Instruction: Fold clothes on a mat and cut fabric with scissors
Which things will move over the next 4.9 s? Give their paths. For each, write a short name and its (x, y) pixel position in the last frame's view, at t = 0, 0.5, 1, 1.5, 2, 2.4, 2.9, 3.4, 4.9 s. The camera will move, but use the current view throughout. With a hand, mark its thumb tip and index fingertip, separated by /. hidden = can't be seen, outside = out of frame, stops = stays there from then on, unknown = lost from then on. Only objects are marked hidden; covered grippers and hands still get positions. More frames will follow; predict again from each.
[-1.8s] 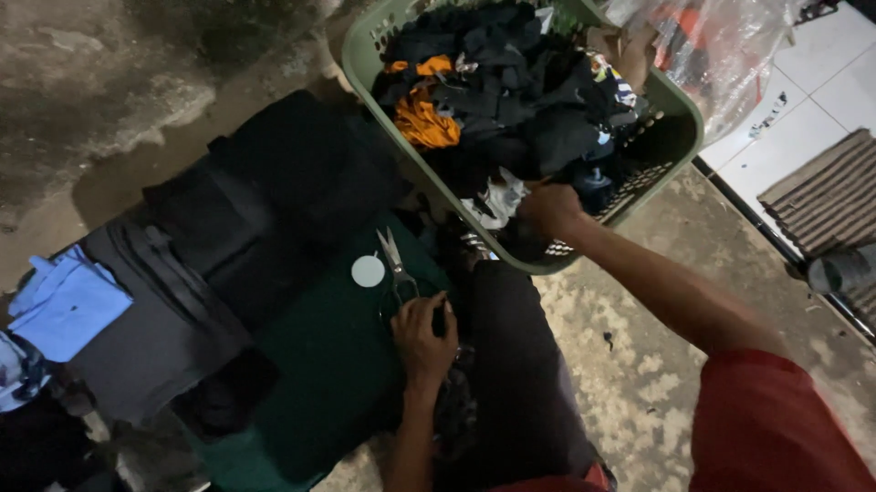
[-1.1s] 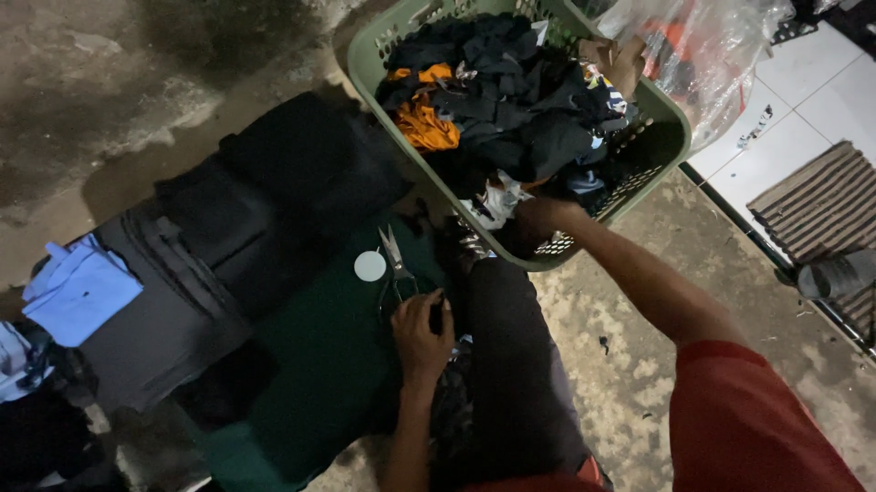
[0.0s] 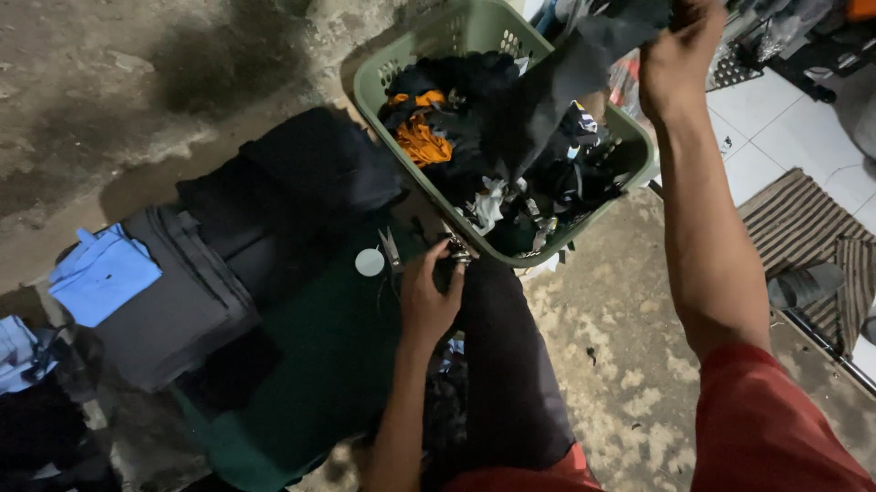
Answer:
dark grey fabric piece: (561, 82) (539, 77) (509, 71) (476, 195) (376, 331) (340, 404) (386, 423) (362, 442) (336, 450)
left hand: (460, 266)/(449, 242) (547, 213)/(482, 157) (470, 109)/(453, 170) (364, 253)/(347, 290) (251, 489)/(248, 469) outside/(275, 491) outside outside/(374, 486) (291, 395)/(303, 415)

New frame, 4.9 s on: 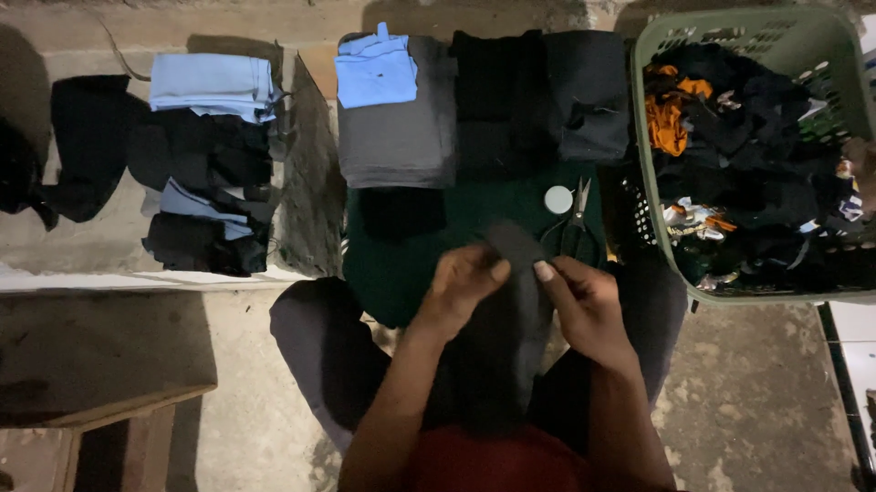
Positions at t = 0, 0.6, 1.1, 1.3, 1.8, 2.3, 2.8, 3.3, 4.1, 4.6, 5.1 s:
dark grey fabric piece: (504, 321) (507, 320) (503, 316) (489, 304) (499, 297) (505, 278) (512, 276) (560, 223) (441, 265) (445, 251) (424, 266)
left hand: (521, 254)/(512, 277) (511, 290)/(513, 281) (500, 280)/(498, 279) (477, 270)/(477, 274) (401, 280)/(388, 275) (354, 283)/(348, 287) (365, 263)/(373, 273) (521, 336)/(519, 298) (470, 314)/(469, 298) (440, 276)/(435, 278) (384, 241)/(379, 247)
right hand: (541, 268)/(534, 286) (523, 282)/(528, 290) (521, 303)/(524, 302) (517, 322)/(516, 317) (604, 293)/(613, 299) (680, 218)/(673, 212) (706, 216)/(694, 211) (631, 81)/(646, 141) (517, 218)/(525, 206) (518, 269)/(515, 273) (542, 268)/(540, 278)

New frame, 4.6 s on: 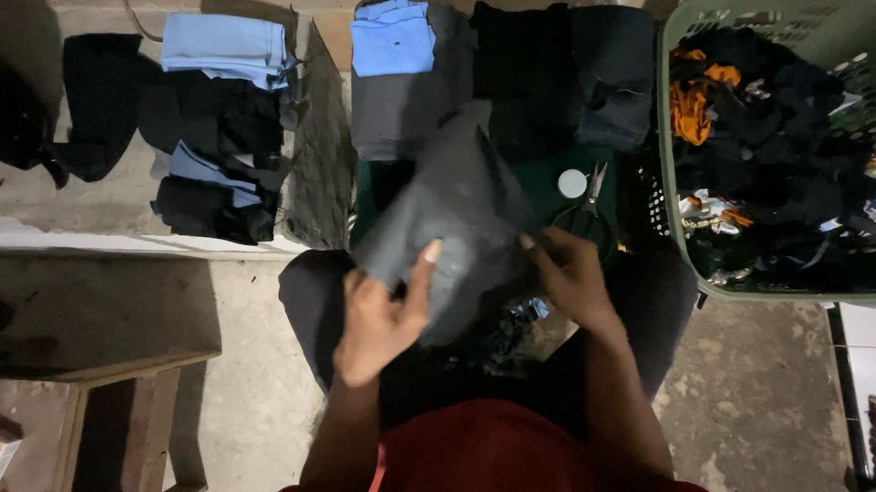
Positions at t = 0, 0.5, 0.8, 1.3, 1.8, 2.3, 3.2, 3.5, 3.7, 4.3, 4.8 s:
dark grey fabric piece: (454, 225) (433, 240) (433, 231) (445, 244) (467, 267) (456, 270) (459, 190) (459, 166) (400, 186) (491, 195) (513, 249)
left hand: (449, 247)/(444, 250) (393, 210)/(388, 216) (392, 227)/(378, 219) (462, 292)/(433, 295) (536, 291)/(533, 281) (519, 271)/(502, 276) (429, 108)/(432, 142) (386, 64)/(402, 63) (305, 89)/(313, 74) (482, 90)/(488, 80) (503, 238)/(499, 217)
right hand: (527, 250)/(524, 254) (552, 250)/(550, 261) (540, 255)/(541, 256) (531, 269)/(524, 266) (554, 284)/(550, 281) (555, 275)/(554, 279) (503, 277)/(481, 247) (522, 213)/(509, 224) (512, 245)/(522, 239) (503, 253)/(511, 251) (545, 278)/(543, 289)

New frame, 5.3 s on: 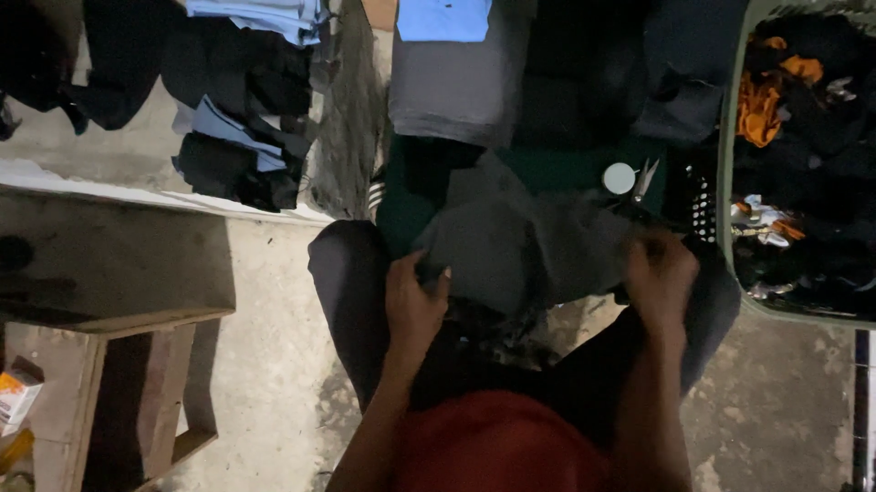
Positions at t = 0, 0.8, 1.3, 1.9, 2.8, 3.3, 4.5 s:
dark grey fabric piece: (527, 246) (521, 249) (520, 249) (517, 248) (540, 252) (531, 274) (563, 329)
left hand: (447, 271)/(423, 252) (454, 293)/(437, 283) (419, 284)/(412, 283) (406, 273)/(403, 280) (413, 259)/(405, 250) (558, 264)/(557, 219) (574, 345)/(566, 332)
right hand: (630, 244)/(630, 240) (467, 190)/(477, 177) (505, 182)/(513, 179) (493, 170)/(497, 166) (614, 190)/(635, 196) (566, 252)/(577, 242) (581, 359)/(584, 364)

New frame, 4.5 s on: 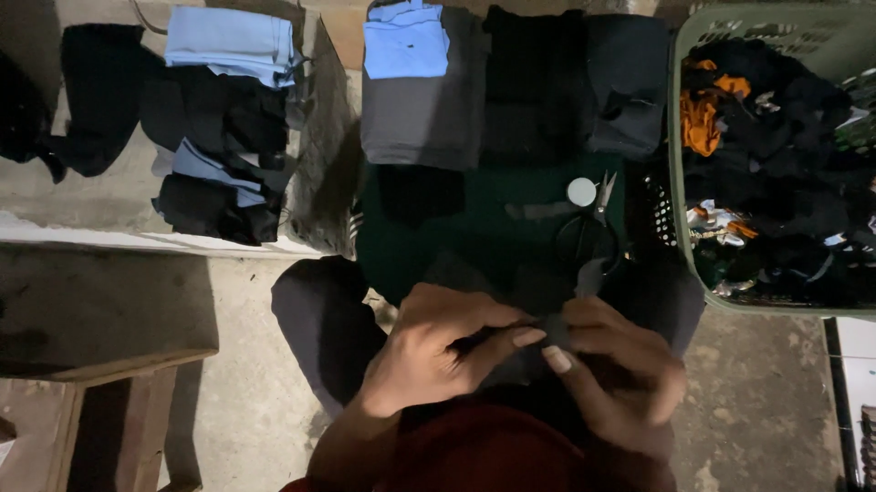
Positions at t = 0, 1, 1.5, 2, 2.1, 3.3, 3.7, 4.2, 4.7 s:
dark grey fabric piece: (527, 321) (519, 326) (492, 323) (489, 306) (483, 306) (441, 279) (433, 275) (436, 278) (475, 275)
left hand: (535, 332)/(528, 322) (528, 296)/(530, 290) (480, 250)/(475, 245) (436, 231)/(440, 232) (427, 234)/(434, 234) (295, 179)/(290, 181) (269, 191)/(264, 198) (286, 194)/(288, 198) (366, 203)/(366, 208)
right hand: (546, 348)/(550, 353) (542, 324)/(542, 334) (540, 345)/(554, 371) (551, 340)/(565, 342) (551, 344)/(563, 346) (601, 328)/(604, 326) (616, 316)/(627, 323) (591, 301)/(611, 307) (546, 245)/(565, 253)

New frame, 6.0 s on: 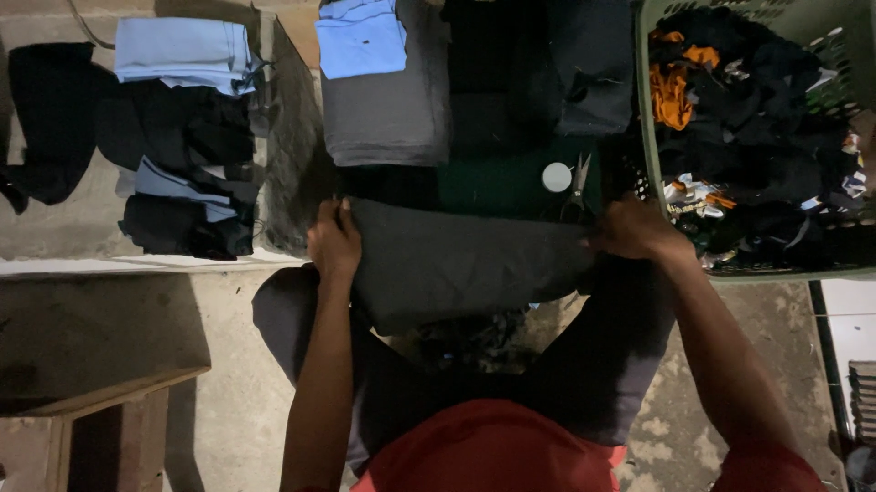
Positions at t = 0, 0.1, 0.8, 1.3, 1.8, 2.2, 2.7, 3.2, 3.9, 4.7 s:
dark grey fabric piece: (465, 262) (466, 262) (466, 262) (446, 265) (443, 266) (443, 266) (442, 268) (443, 267) (444, 264) (436, 273)
left hand: (345, 202)/(342, 206) (345, 202)/(342, 207) (397, 192)/(376, 192) (588, 256)/(578, 238) (581, 241)/(578, 246) (581, 239)/(582, 243) (589, 252)/(591, 239) (594, 243)/(592, 237) (587, 232)/(587, 234) (518, 232)/(524, 232)
right hand: (589, 252)/(610, 247) (589, 247)/(612, 241) (589, 235)/(592, 232) (594, 247)/(596, 251) (611, 246)/(615, 240) (616, 239)/(616, 228) (624, 244)/(623, 234) (625, 237)/(623, 218) (626, 237)/(622, 219) (623, 218)/(626, 202)

